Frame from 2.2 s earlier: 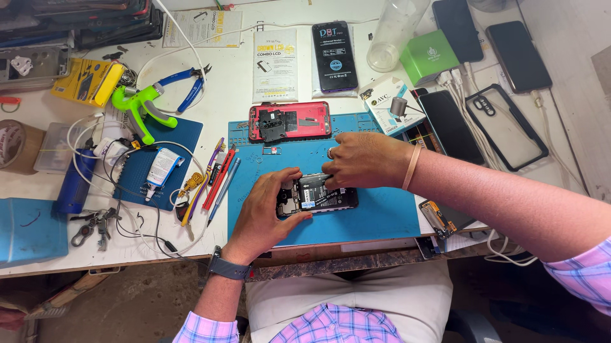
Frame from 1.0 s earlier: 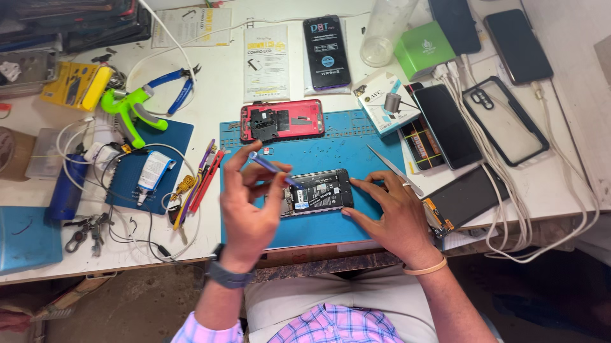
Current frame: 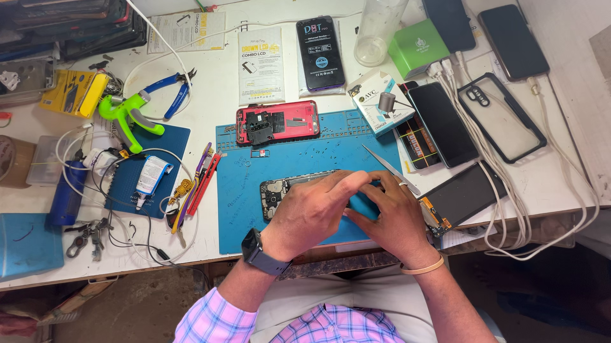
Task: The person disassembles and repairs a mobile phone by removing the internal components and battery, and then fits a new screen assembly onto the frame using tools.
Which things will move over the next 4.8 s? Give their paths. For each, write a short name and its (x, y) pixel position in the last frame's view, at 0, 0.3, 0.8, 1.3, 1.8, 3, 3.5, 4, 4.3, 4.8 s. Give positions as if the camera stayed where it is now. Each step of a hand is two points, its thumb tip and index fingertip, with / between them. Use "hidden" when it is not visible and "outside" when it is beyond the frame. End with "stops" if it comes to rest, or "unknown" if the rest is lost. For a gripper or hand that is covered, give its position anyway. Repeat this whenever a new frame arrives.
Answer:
opened phone chassis with battery: (286, 191) (277, 196) (276, 196) (275, 196) (275, 196) (274, 195) (276, 198) (304, 192) (297, 190) (297, 190)
thin blue screwdriver: hidden hidden hidden hidden hidden hidden (332, 183) (287, 177) (235, 175) (211, 178)
left hand: (348, 194)/(363, 171) (355, 183)/(352, 169) (359, 184)/(357, 166) (354, 188)/(363, 164) (359, 184)/(360, 155) (356, 180)/(361, 150) (349, 179)/(344, 150) (302, 171)/(267, 148) (253, 175)/(201, 147) (217, 191)/(207, 180)
right hand: (349, 215)/(356, 187) (347, 214)/(356, 187) (346, 215)/(357, 190) (349, 213)/(357, 189) (350, 212)/(357, 188) (348, 212)/(356, 188) (346, 213)/(352, 184) (336, 201)/(336, 183) (327, 166)/(323, 162) (315, 151)/(301, 137)

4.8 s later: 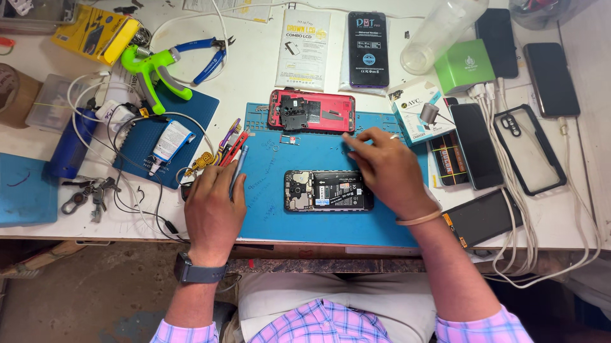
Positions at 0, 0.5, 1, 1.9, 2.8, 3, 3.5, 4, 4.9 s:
thin blue screwdriver: (240, 164) (229, 179) stops
small black speaker module: (368, 192) (368, 192) (368, 198) (367, 198) (366, 196) (383, 187) (386, 199) (395, 203) (386, 191)
left hand: (243, 178)/(235, 164) (315, 213)/(306, 168) (321, 218)/(310, 170) stops
right hand: (353, 156)/(343, 139) (388, 183)/(369, 177) (369, 184)/(366, 182) (360, 183)/(356, 181) (370, 178)/(368, 176) (402, 175)/(390, 170) (394, 210)/(408, 205) (399, 220)/(415, 209) (385, 215)/(391, 199)

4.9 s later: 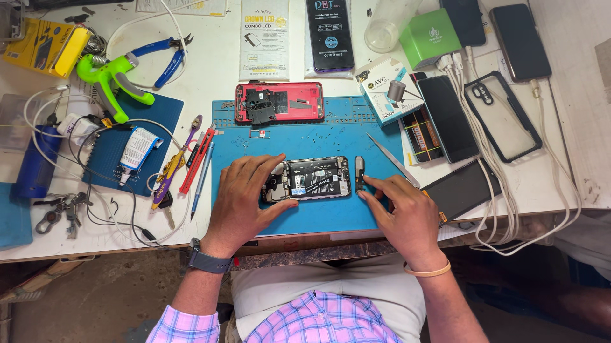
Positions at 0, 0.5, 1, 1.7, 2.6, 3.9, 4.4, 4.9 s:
black flex ribbon cable: (316, 166) (316, 166) (316, 166) (316, 166) (310, 168) (313, 168) (313, 169) (314, 145)
left hand: (297, 207)/(281, 156) (298, 202)/(286, 160) (283, 181)/(284, 162) (275, 181)/(272, 178) (282, 191)/(280, 190) (283, 173)/(281, 173) (279, 171)/(281, 165) (279, 162)/(281, 157)
right hand: (362, 197)/(366, 180) (358, 191)/(360, 170) (340, 185)/(337, 165) (337, 177)/(340, 166) (336, 177)/(339, 165) (336, 177)/(340, 166) (336, 177)/(340, 167) (342, 176)/(346, 161)

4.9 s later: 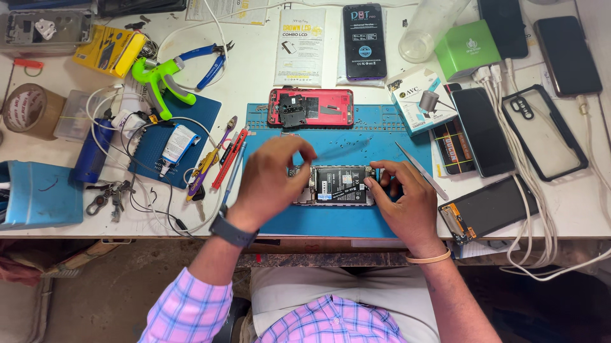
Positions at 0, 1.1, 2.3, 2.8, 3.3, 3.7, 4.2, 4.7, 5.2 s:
small black speaker module: (376, 174) (376, 174) (376, 174) (376, 174) (376, 174) (384, 183) (359, 198) (353, 198) (352, 198)
black flex ribbon cable: (342, 150) (317, 116) stops
left hand: (306, 163)/(309, 159) (309, 196)/(308, 189) (301, 197)/(305, 196) (305, 194)/(303, 191) (311, 198)/(305, 194) (308, 195)/(304, 186) (351, 213)/(350, 180) (341, 207)/(342, 189) (339, 207)/(339, 187)
right hand: (367, 182)/(372, 167) (340, 208)/(343, 191) (397, 189)/(398, 175) (389, 190)/(389, 177) (391, 194)/(399, 154) (380, 206)/(388, 152) (376, 205)/(369, 191) (379, 197)/(369, 185) (380, 197)/(368, 184)

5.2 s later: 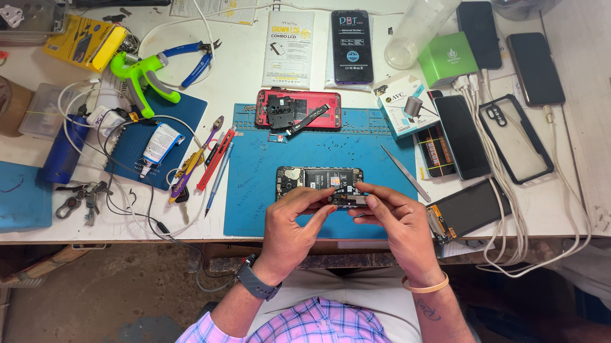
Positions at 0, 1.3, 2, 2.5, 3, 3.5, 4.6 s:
opened phone chassis with battery: (319, 183) (319, 183) (319, 183) (314, 187) (315, 188) (234, 153) (229, 147)
small black speaker module: (347, 198) (319, 179) (220, 126) (219, 130) (219, 130) hidden hidden
new screen assembly with DBT film: (351, 48) (351, 48) (351, 43) (357, 76) (393, 176) (374, 183) (377, 186)
left hand: (332, 208)/(332, 188) (302, 184)/(306, 184) (231, 156)/(227, 134) (309, 211)/(313, 170) (311, 212)/(301, 185) (251, 169)/(225, 166) (265, 157)/(262, 162)
right hand: (371, 198)/(358, 185) (372, 192)/(365, 177) (336, 80)/(371, 40) (363, 125)/(373, 77) (382, 199)/(397, 156) (361, 214)/(387, 164) (368, 207)/(380, 162)

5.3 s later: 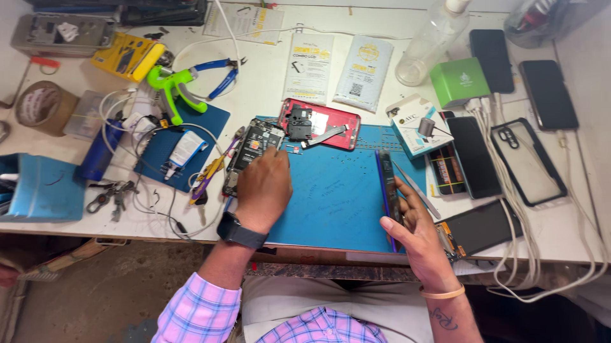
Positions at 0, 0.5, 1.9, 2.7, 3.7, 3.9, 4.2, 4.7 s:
new screen assembly with DBT film: (389, 200) (390, 200) (383, 197) (388, 196) (380, 196) (383, 196) (395, 197) (434, 202)
left hand: (281, 167)/(282, 168) (348, 190)/(353, 180) (340, 187)/(343, 182) (342, 185)/(346, 183) (349, 182)/(353, 175) (347, 183)/(353, 176) (349, 183)/(352, 182) (383, 138)/(387, 134)
right hand: (384, 221)/(392, 179) (387, 220)/(389, 182) (360, 228)/(404, 177) (362, 226)/(413, 173) (359, 226)/(406, 173) (360, 226)/(407, 173) (370, 225)/(422, 175) (403, 222)/(450, 179)

